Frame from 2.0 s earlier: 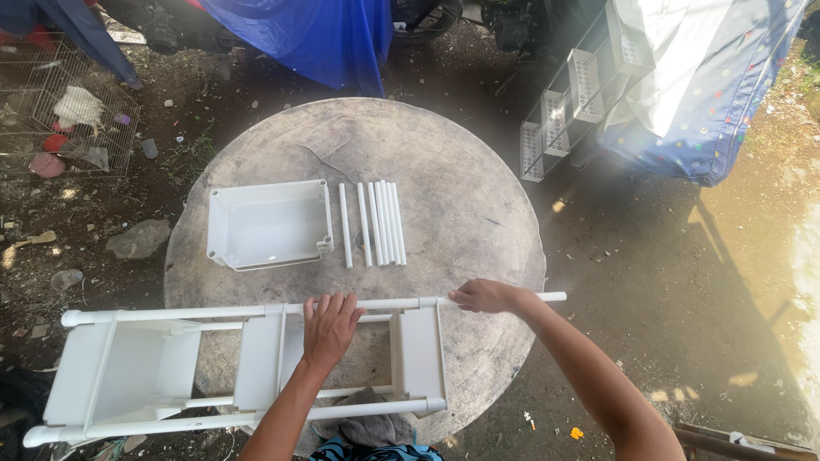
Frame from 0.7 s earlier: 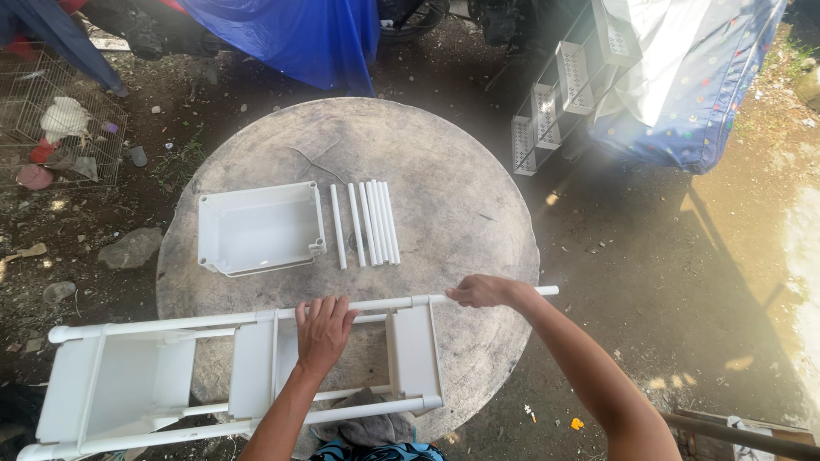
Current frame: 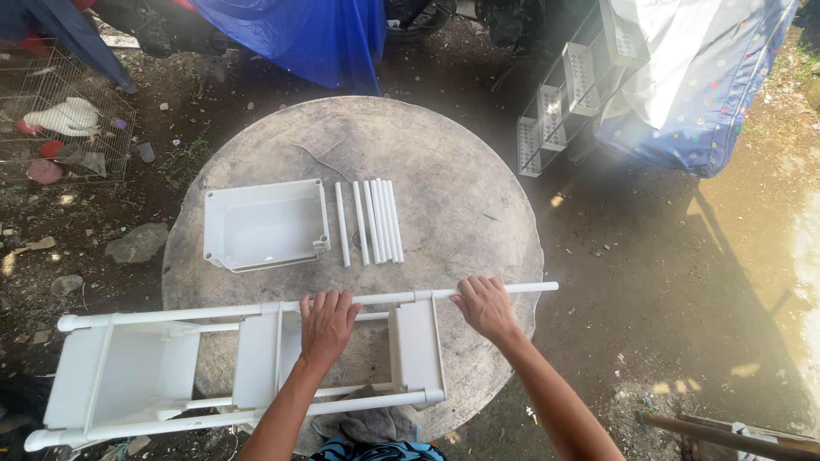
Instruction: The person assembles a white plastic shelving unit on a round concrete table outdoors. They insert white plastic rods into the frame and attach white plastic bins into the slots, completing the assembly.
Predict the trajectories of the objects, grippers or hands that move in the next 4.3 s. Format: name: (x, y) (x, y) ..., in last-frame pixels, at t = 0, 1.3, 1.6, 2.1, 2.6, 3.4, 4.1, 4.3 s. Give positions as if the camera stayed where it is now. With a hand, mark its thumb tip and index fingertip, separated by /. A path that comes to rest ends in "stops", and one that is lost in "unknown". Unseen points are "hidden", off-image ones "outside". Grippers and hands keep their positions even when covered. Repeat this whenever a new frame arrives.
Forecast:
right hand: (449, 294)/(464, 293) (453, 291)/(473, 298) (447, 283)/(476, 299) (475, 294)/(483, 288) (468, 285)/(488, 302) (473, 292)/(483, 304) (479, 297)/(491, 304) (480, 302)/(490, 301)

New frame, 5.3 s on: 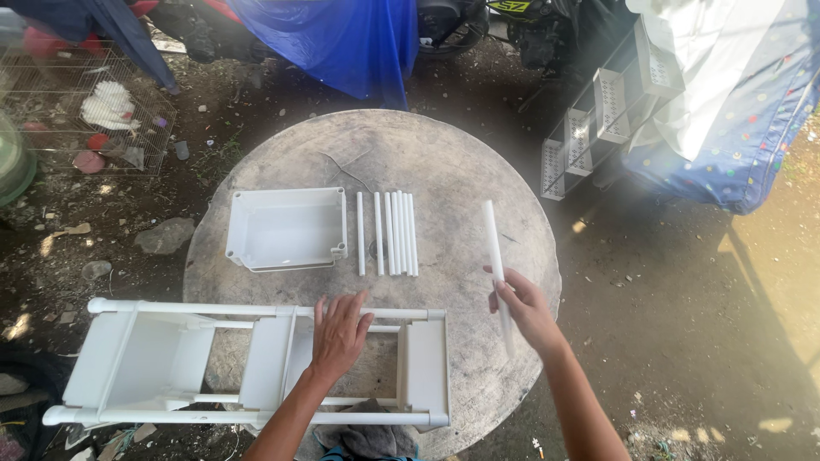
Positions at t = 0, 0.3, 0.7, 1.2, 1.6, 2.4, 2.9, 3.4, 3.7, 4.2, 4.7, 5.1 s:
white plastic shelving unit: (268, 365) (273, 361) (273, 361) (273, 361) (273, 361) (273, 361) (273, 361) (271, 343) (272, 348) (267, 348) stops
white plastic rod: (498, 277) (443, 255) (415, 236) (429, 193) (423, 225) (411, 228) stops
left hand: (371, 313)/(364, 295) (409, 319)/(409, 316) (423, 318)/(413, 301) (349, 361)/(339, 338) (338, 366)/(336, 351) (341, 355)/(339, 346) (366, 369)/(361, 373) (394, 401)/(377, 397) (402, 408)/(377, 400) (397, 406)/(368, 406) (396, 403)/(371, 394) (396, 403)/(370, 399)
right hand: (494, 286)/(481, 275) (433, 268)/(428, 251) (399, 295)/(395, 283) (425, 228)/(431, 219) (420, 248)/(427, 239) (425, 267)/(423, 272) (460, 335)/(448, 335) (435, 332)/(437, 340) (435, 331)/(436, 344) (430, 331)/(432, 344) (434, 320)/(433, 330) (431, 327)/(431, 338)

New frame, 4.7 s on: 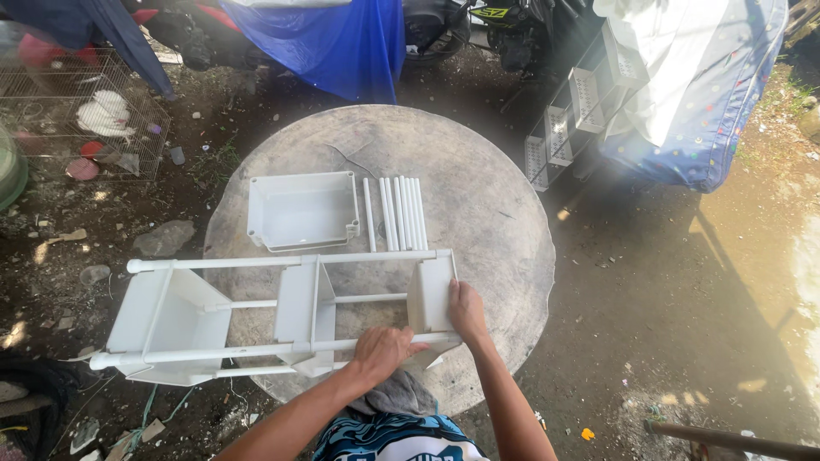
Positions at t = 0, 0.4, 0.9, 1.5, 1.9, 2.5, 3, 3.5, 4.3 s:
white plastic shelving unit: (299, 310) (297, 307) (296, 304) (315, 308) (315, 311) (312, 315) (326, 325) (351, 267) (442, 286)
left hand: (427, 347)/(402, 343) (425, 349)/(399, 350) (423, 340)/(400, 343) (399, 282)/(391, 262) (415, 259)/(417, 253) (419, 266)/(415, 266) (423, 238)/(399, 253) (304, 101)/(313, 141) (322, 314)/(338, 307)
right hand: (454, 277)/(451, 289) (452, 282)/(451, 295) (450, 277)/(451, 290) (470, 285)/(469, 299) (457, 257)/(468, 261) (466, 258)/(462, 277) (477, 224)/(477, 239) (445, 325)/(442, 288) (486, 249)/(478, 232)

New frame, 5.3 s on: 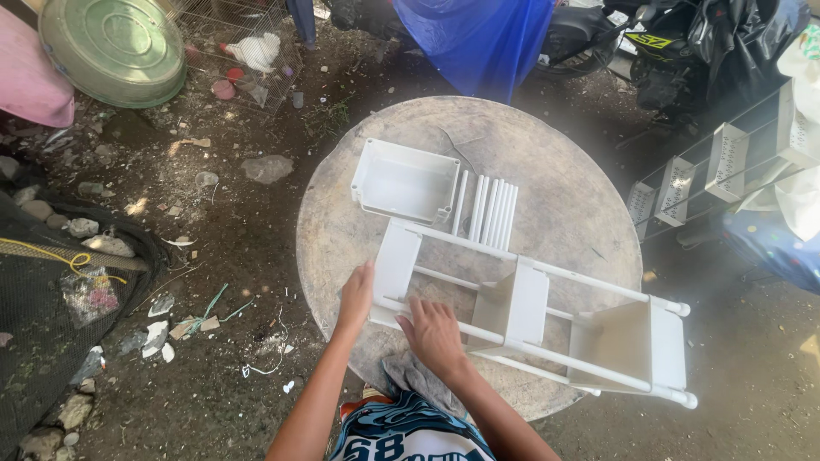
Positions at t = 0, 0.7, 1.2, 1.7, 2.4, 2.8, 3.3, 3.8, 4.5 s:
white plastic shelving unit: (519, 307) (522, 299) (520, 305) (521, 309) (520, 311) (518, 309) (514, 305) (518, 307) (503, 337)
left hand: (368, 262)/(373, 267) (383, 258)/(377, 275) (379, 260)/(374, 277) (383, 259)/(374, 277) (378, 259)/(370, 279) (369, 258)/(365, 276) (366, 260)/(363, 273) (375, 259)/(363, 256) (369, 247)/(366, 249)
right hand: (399, 316)/(410, 301) (398, 303)/(419, 310) (399, 301)/(414, 321) (399, 311)/(418, 322) (391, 308)/(409, 314) (389, 316)/(410, 322) (385, 309)/(405, 312) (446, 269)/(445, 263) (465, 263)/(473, 260)

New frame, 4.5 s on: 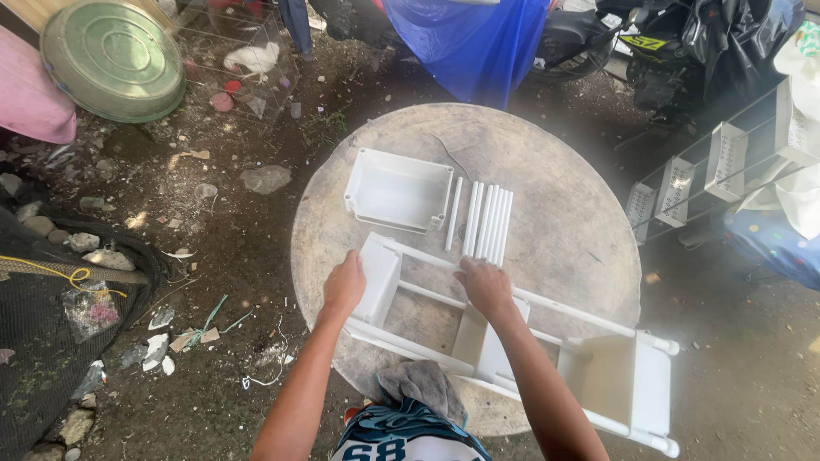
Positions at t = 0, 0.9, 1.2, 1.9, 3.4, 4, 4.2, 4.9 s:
white plastic shelving unit: (497, 343) (498, 328) (494, 332) (492, 348) (485, 351) (486, 333) (493, 335) (486, 321)
left hand: (358, 257)/(357, 258) (373, 222)/(367, 245) (371, 221)/(366, 244) (371, 224)/(364, 245) (334, 329)/(325, 307) (336, 299)/(338, 294) (335, 281)/(336, 273) (361, 267)/(356, 257)
right hand: (456, 270)/(464, 267) (395, 242)/(414, 253) (393, 248)/(413, 251) (393, 254)/(412, 257) (687, 404)/(710, 396) (662, 426)/(630, 404) (651, 399)/(640, 392) (601, 349)/(627, 347)

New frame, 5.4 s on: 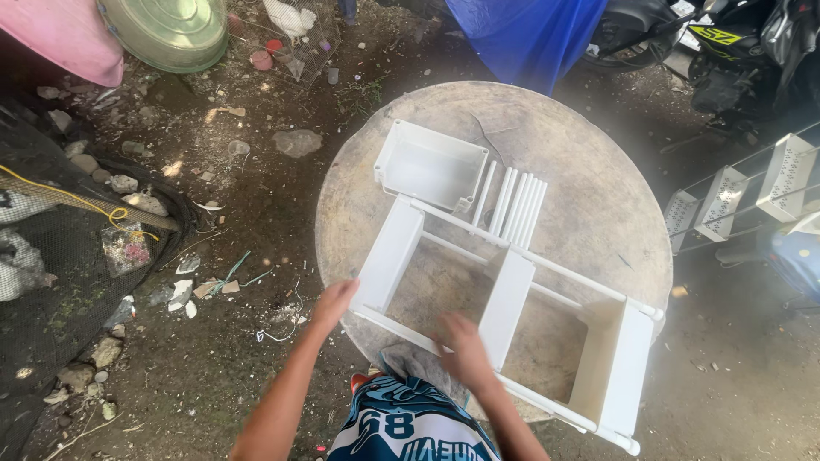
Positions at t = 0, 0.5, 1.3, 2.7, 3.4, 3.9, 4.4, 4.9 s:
white plastic shelving unit: (502, 314) (504, 314) (506, 318) (491, 379) (490, 389) (493, 366) (508, 351) (510, 357)
left hand: (355, 278)/(356, 284) (369, 270)/(360, 286) (370, 272)/(361, 289) (377, 217)/(374, 226) (377, 218)/(375, 229) (370, 220)/(366, 231) (365, 285)/(363, 288) (376, 275)/(368, 293)
right hand: (433, 336)/(437, 315) (377, 321)/(389, 320) (376, 322)/(390, 324) (395, 261)/(409, 272) (396, 264)/(408, 274) (400, 258)/(414, 264) (423, 249)/(430, 233) (381, 336)/(397, 335)

